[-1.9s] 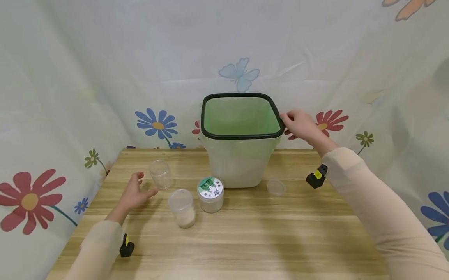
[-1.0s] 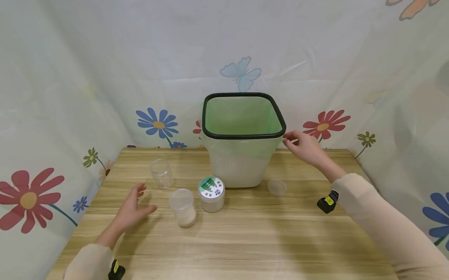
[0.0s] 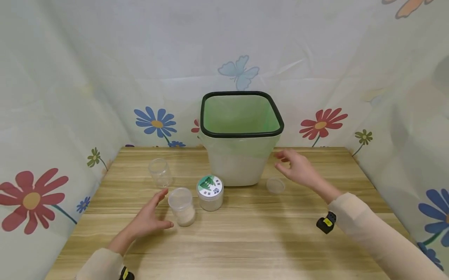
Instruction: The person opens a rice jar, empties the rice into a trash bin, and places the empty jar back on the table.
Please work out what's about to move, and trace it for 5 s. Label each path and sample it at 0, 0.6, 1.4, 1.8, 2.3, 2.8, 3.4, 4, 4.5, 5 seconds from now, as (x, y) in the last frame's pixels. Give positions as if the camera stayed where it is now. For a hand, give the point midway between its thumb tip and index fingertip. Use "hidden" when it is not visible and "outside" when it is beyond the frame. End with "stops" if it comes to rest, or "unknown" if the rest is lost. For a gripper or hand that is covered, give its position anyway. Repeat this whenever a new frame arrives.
clear plastic jar of rice: (182, 209) (182, 209) (182, 209) (183, 209) (180, 205) (182, 199) (192, 195) (208, 189) (217, 183) (226, 179)
translucent round jar lid: (180, 198) (180, 198) (180, 198) (180, 198) (180, 193) (184, 188) (199, 185) (217, 180) (229, 174) (238, 170)
left hand: (176, 204) (186, 208) (191, 211) (191, 212) (187, 207) (187, 203) (194, 200) (207, 194) (216, 186) (223, 182)
right hand: (277, 160) (269, 172) (259, 180) (255, 183) (254, 183) (249, 180) (242, 174) (236, 172) (234, 168) (237, 163)

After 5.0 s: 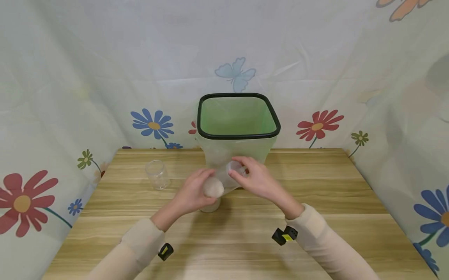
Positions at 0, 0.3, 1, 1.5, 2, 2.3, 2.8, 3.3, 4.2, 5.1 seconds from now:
clear plastic jar of rice: (223, 180) (227, 178) (230, 178) stops
translucent round jar lid: (235, 171) (240, 170) (244, 170) (245, 171) stops
left hand: (220, 184) (224, 183) (227, 183) stops
right hand: (234, 165) (238, 165) (242, 168) (244, 169) (245, 170) (246, 171) (246, 172) (247, 176) (247, 168) (245, 173)

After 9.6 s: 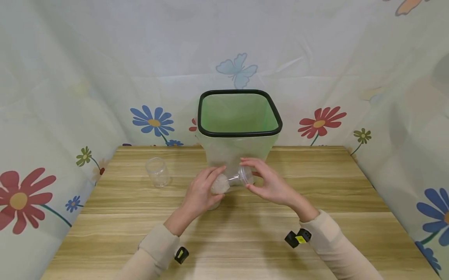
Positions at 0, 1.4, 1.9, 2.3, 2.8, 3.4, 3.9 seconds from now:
translucent round jar lid: (246, 174) (247, 174) (247, 173) (247, 174) (249, 174) (254, 174) (264, 180)
right hand: (246, 173) (246, 174) (247, 169) (247, 172) (248, 174) (251, 172) (261, 178)

